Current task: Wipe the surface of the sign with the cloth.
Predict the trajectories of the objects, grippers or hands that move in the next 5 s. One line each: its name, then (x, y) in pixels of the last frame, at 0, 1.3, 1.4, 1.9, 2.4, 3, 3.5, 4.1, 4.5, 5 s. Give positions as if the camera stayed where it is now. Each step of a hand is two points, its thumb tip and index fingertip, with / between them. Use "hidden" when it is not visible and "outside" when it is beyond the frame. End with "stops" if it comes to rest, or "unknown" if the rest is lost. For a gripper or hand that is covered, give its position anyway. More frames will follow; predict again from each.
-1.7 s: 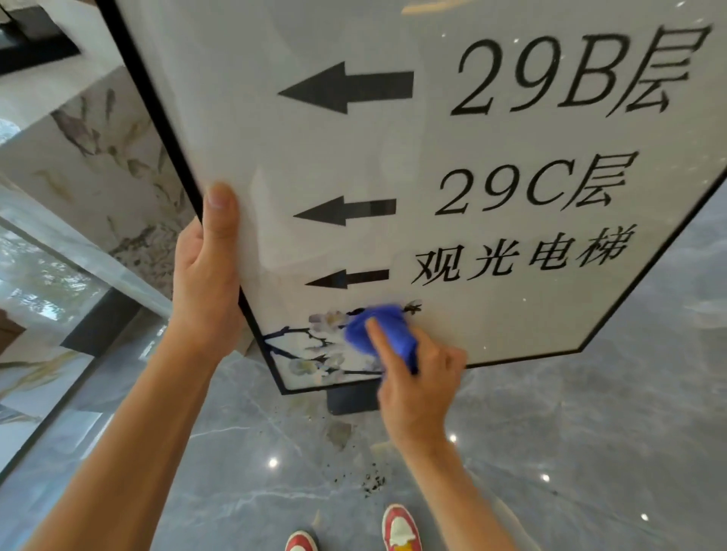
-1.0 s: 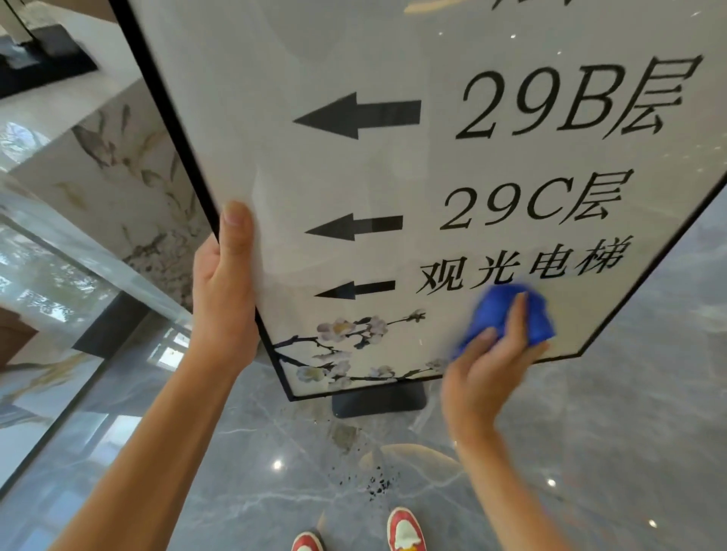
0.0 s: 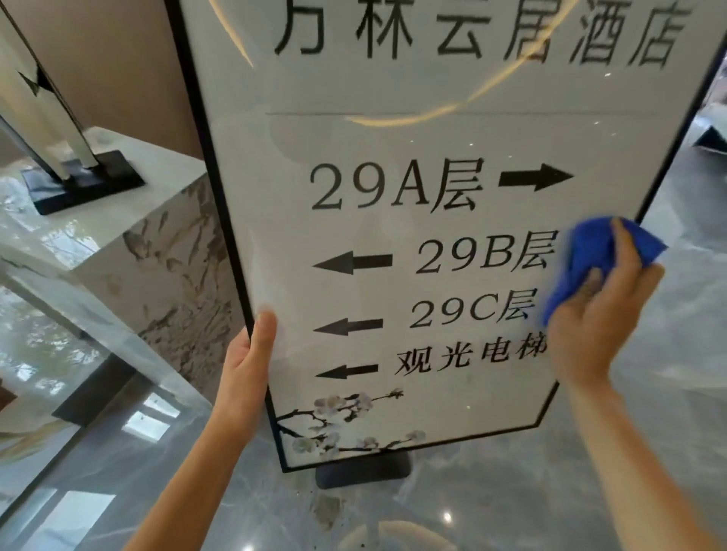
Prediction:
blue cloth: (604, 256) (296, 131) (305, 66) outside outside (710, 14) (275, 232) (656, 111) (561, 211) (345, 348)
left hand: (270, 314)/(296, 329) (194, 22)/(250, 84) (195, 23)/(248, 82) (179, 9)/(239, 64) (205, 45)/(249, 101) (173, 3)/(241, 65) (177, 28)/(241, 87) (188, 21)/(254, 68) (181, 31)/(248, 76) (186, 30)/(247, 85)
right hand: (590, 272)/(620, 229) (291, 185)/(306, 75) (307, 124)/outside outside outside (679, 49)/outside (282, 255)/(261, 218) (640, 146)/(678, 71) (543, 240)/(577, 187) (331, 355)/(340, 301)

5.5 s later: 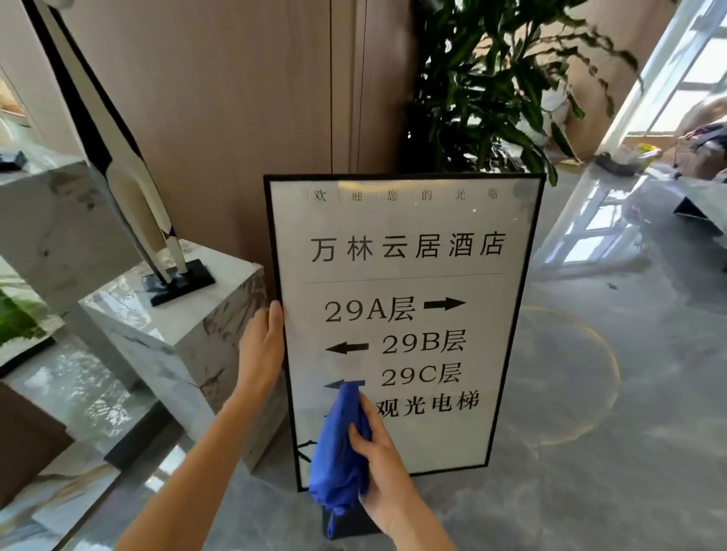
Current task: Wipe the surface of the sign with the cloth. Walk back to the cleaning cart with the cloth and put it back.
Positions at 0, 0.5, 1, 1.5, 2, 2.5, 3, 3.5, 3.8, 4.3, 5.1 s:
blue cloth: (340, 450) (369, 416) (388, 398) (410, 389) (418, 360) (419, 333) (329, 380) outside outside hidden hidden
left hand: (276, 303)/(285, 325) (350, 387)/(376, 398) (357, 373)/(355, 365) (367, 380)/(377, 355) (361, 338)/(377, 329) (358, 315)/(370, 303) (257, 388)/(272, 379) outside outside unknown
right hand: (344, 433)/(348, 398) (373, 399)/(376, 363) (417, 383)/(408, 359) (441, 383)/(432, 354) (459, 337)/(456, 334) (459, 308)/(456, 306) (368, 334)/(366, 336) (171, 526)/(162, 514) outside unknown

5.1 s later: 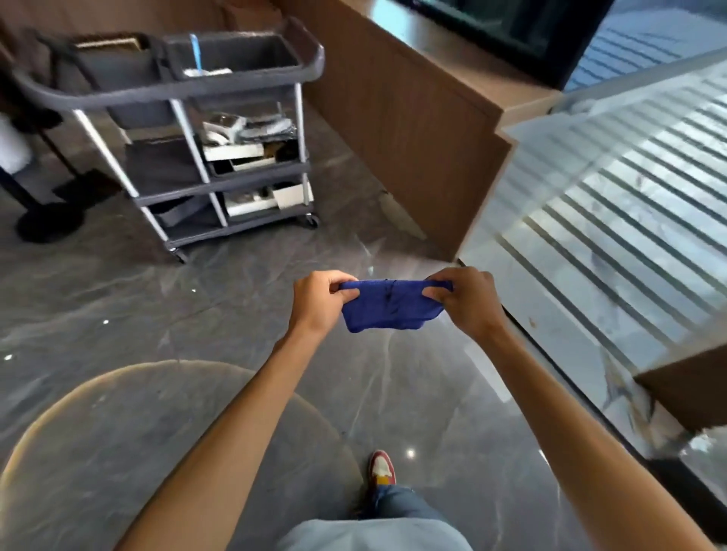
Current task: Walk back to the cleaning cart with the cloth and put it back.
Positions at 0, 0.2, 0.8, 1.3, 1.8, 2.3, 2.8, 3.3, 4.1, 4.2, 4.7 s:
blue cloth: (391, 304) (382, 267) (332, 215) (284, 184) (269, 148) (283, 100) (278, 83) (250, 59) (248, 40) (253, 38) (260, 49)
left hand: (352, 295)/(357, 286) (343, 263)/(347, 254) (297, 214)/(300, 206) (249, 182)/(250, 174) (235, 145)/(237, 137) (254, 96)/(254, 90) (251, 80)/(251, 74) (225, 55)/(228, 49) (230, 40)/(232, 35) (235, 40)/(237, 33) (245, 52)/(246, 44)
right hand: (432, 291)/(427, 289) (417, 251)/(414, 250) (359, 195)/(356, 194) (311, 165)/(308, 165) (291, 131)/(289, 130) (302, 90)/(299, 87) (295, 74)/(291, 71) (268, 53)/(264, 50) (264, 35)/(259, 30) (268, 36)/(262, 29) (272, 48)/(269, 44)

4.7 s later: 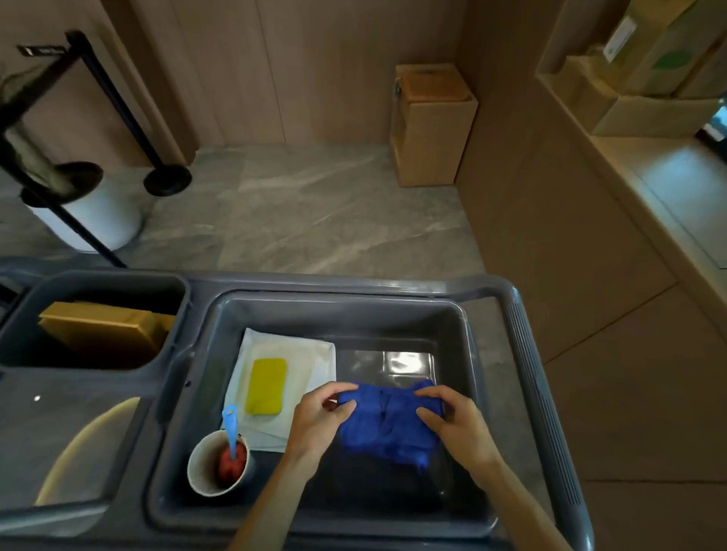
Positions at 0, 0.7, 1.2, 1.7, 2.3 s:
blue cloth: (387, 421) (375, 382) stops
left hand: (351, 405)/(358, 390) (345, 389)/(351, 353) (358, 373)/(359, 352) (358, 378)/(354, 356) (348, 394)/(346, 369)
right hand: (421, 412)/(417, 397) (397, 400)/(397, 358) (394, 377)/(393, 358) (383, 377)/(394, 353) (378, 395)/(388, 363)

